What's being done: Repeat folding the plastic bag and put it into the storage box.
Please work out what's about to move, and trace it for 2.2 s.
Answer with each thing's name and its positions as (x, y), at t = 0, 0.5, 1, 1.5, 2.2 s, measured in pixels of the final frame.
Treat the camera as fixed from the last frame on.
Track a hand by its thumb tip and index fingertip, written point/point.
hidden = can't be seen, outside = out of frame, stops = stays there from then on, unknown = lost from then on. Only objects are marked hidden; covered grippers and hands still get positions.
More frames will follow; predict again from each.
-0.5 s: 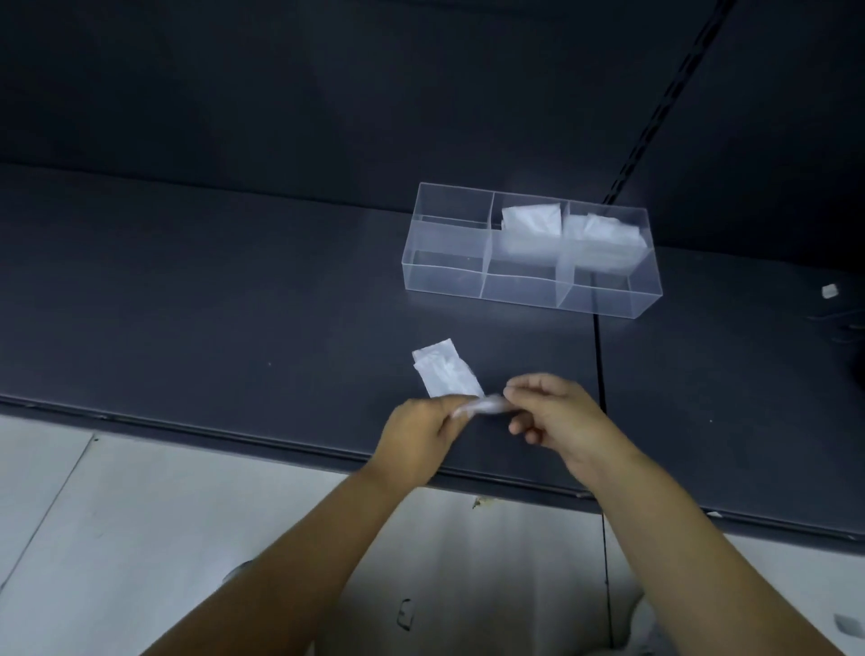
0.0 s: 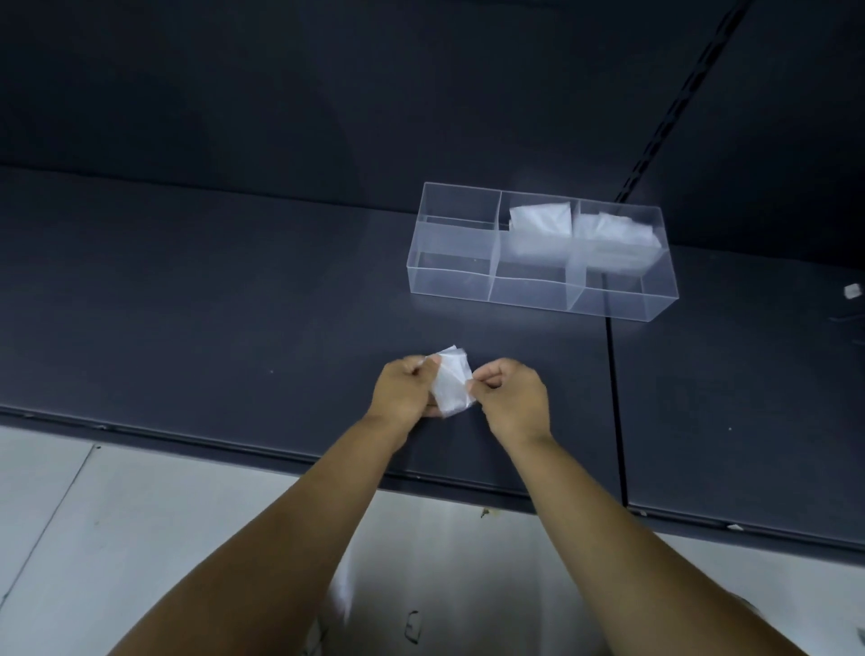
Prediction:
folded white plastic bag: (451, 380) (452, 374) (452, 374) (489, 362) (621, 227)
left hand: (433, 359)/(441, 369) (451, 391)/(438, 343) (461, 395)/(419, 338) (495, 332)/(493, 336) (569, 300)/(548, 258)
right hand: (472, 383)/(472, 381) (461, 378)/(477, 378) (482, 371)/(490, 376) (492, 361)/(497, 324) (635, 220)/(639, 225)

